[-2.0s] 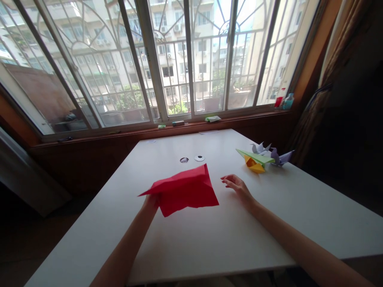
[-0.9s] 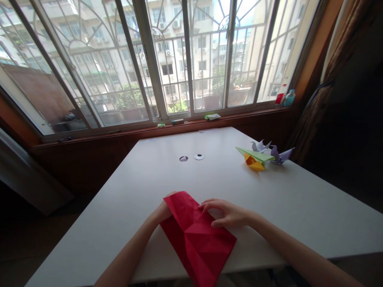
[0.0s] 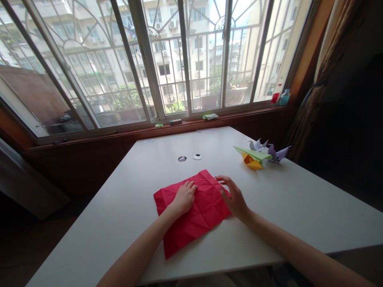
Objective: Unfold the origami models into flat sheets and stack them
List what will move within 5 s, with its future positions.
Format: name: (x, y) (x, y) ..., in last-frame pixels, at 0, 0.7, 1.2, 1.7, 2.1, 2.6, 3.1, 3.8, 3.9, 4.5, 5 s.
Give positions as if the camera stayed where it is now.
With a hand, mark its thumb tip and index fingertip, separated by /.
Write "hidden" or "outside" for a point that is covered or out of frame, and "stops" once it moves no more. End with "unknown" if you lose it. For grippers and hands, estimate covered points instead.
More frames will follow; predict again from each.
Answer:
red paper sheet: (193, 210) (195, 209) (194, 206) (186, 193) (147, 180) (143, 172) (137, 171) stops
yellow origami boat: (252, 163) (252, 163) (252, 163) (252, 163) (252, 163) (246, 159) (243, 160) (192, 175) (187, 178) (187, 181) (190, 187)
left hand: (196, 193)/(198, 186) (184, 195)/(184, 184) (170, 192)/(169, 183) (187, 207)/(188, 193) (143, 194)/(139, 187) (150, 181)/(147, 181) (150, 177)/(145, 174) (186, 185)/(183, 171) (187, 184)/(181, 170) (180, 182)/(181, 175) (185, 185)/(187, 178)
right hand: (219, 188)/(215, 180) (191, 198)/(190, 184) (214, 182)/(212, 172) (196, 209)/(188, 193) (233, 175)/(230, 171) (243, 167)/(245, 160) (247, 166)/(249, 160) (206, 178)/(200, 177) (201, 181)/(194, 181) (198, 188)/(196, 178) (195, 190)/(194, 181)

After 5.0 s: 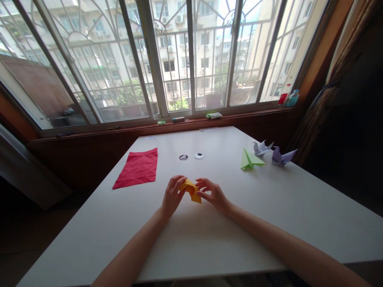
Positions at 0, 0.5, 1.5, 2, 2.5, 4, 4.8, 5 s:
yellow origami boat: (191, 190) (195, 184) (192, 184) (195, 183) (192, 181) (191, 185) stops
left hand: (186, 186)/(187, 178) (192, 192)/(190, 177) (182, 182)/(183, 178) (186, 189)/(188, 179) (182, 185)/(183, 173) (193, 187)/(188, 178) stops
right hand: (196, 192)/(195, 182) (200, 186)/(200, 180) (197, 193)/(195, 178) (205, 182)/(200, 178) (200, 184)/(200, 176) (199, 189)/(195, 187) (200, 186)/(197, 188) (201, 185)/(198, 186)

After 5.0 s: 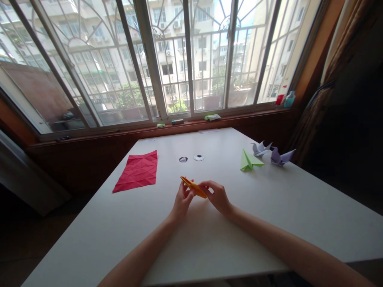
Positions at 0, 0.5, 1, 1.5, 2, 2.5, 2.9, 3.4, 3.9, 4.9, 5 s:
yellow origami boat: (194, 187) (194, 188) (195, 189) (202, 201) (213, 221) (194, 186) (193, 187) (193, 188) (194, 188) (197, 190) (200, 185)
left hand: (194, 189)/(191, 180) (191, 186)/(195, 185) (189, 184)/(188, 187) (186, 183)/(185, 186) (207, 227)/(212, 204) (196, 191)/(195, 194) (195, 191)/(191, 196) (195, 193)/(188, 198) (189, 186)/(187, 196) (197, 191)/(199, 193) (198, 193)/(199, 193)
right hand: (201, 186)/(199, 188) (200, 189)/(199, 191) (199, 187)/(200, 188) (200, 185)/(201, 184) (206, 182)/(204, 180) (208, 179)/(207, 178) (202, 187)/(200, 186) (197, 192)/(202, 189) (198, 194)/(204, 193) (197, 190)/(198, 191) (198, 189)/(198, 191)

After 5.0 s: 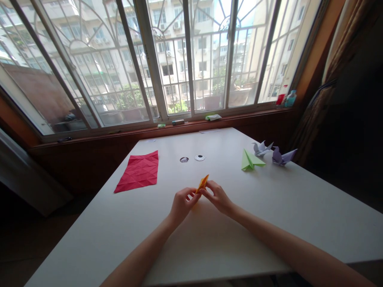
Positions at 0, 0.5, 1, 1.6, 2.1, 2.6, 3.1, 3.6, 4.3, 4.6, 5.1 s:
yellow origami boat: (202, 185) (199, 186) (201, 186) (198, 188) (199, 190) (200, 186) (198, 188) (199, 187) (196, 192) (196, 189) (194, 186)
left hand: (200, 193)/(201, 193) (195, 192)/(194, 190) (194, 193)/(197, 193) (194, 190)/(196, 192) (194, 187)/(194, 189) (193, 187)/(194, 186) (190, 185)/(193, 186) (194, 190)/(188, 186) (186, 182)/(186, 186) (188, 183)/(188, 187) (183, 180)/(188, 185)
right hand: (199, 189)/(200, 191) (200, 189)/(198, 193) (199, 190)/(197, 193) (202, 187)/(201, 191) (204, 189)/(204, 193) (204, 186)/(204, 187) (204, 192)/(200, 189) (202, 188)/(200, 185) (200, 193)/(197, 191) (201, 187)/(201, 194) (205, 183)/(206, 185)

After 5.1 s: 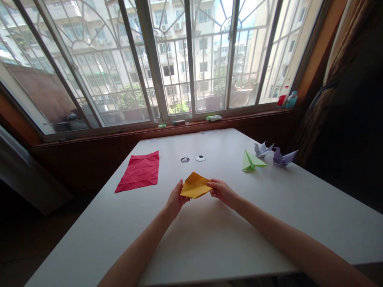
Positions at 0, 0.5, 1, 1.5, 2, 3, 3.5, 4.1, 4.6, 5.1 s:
yellow origami boat: (196, 186) (193, 181) (195, 183) (200, 182) (196, 191) (203, 186) (204, 186) (205, 182) (208, 190) (208, 191)
left hand: (184, 179)/(189, 185) (194, 187)/(193, 182) (191, 187)/(191, 179) (196, 189)/(192, 176) (190, 188)/(189, 178) (202, 196)/(198, 180) (203, 197)/(198, 181) (202, 199)/(200, 185) (199, 195)/(199, 194) (194, 191)/(195, 192)
right hand: (206, 183)/(207, 185) (205, 186)/(206, 184) (205, 192)/(201, 192) (202, 198)/(194, 197) (197, 204)/(191, 196) (203, 187)/(202, 180) (199, 192)/(199, 191) (203, 186)/(207, 188) (203, 186)/(207, 189) (209, 183)/(205, 187)

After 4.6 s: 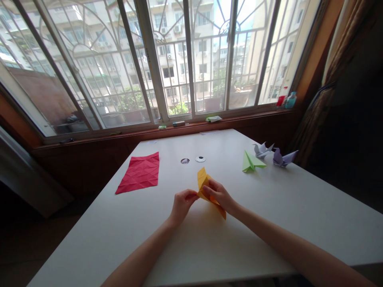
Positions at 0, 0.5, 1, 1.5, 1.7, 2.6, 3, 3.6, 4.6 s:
left hand: (199, 196)/(199, 195) (194, 192)/(195, 193) (189, 190)/(191, 190) (191, 190)/(193, 191) (193, 192)/(195, 193) (191, 191)/(194, 191) (190, 191)/(193, 190) (194, 194)/(197, 192) (193, 189)/(191, 188)
right hand: (203, 187)/(207, 190) (209, 185)/(205, 188) (202, 201)/(198, 199) (206, 190)/(207, 186) (205, 190)/(207, 182) (203, 194)/(205, 180) (206, 190)/(206, 180) (207, 190)/(207, 183) (207, 189)/(202, 179)

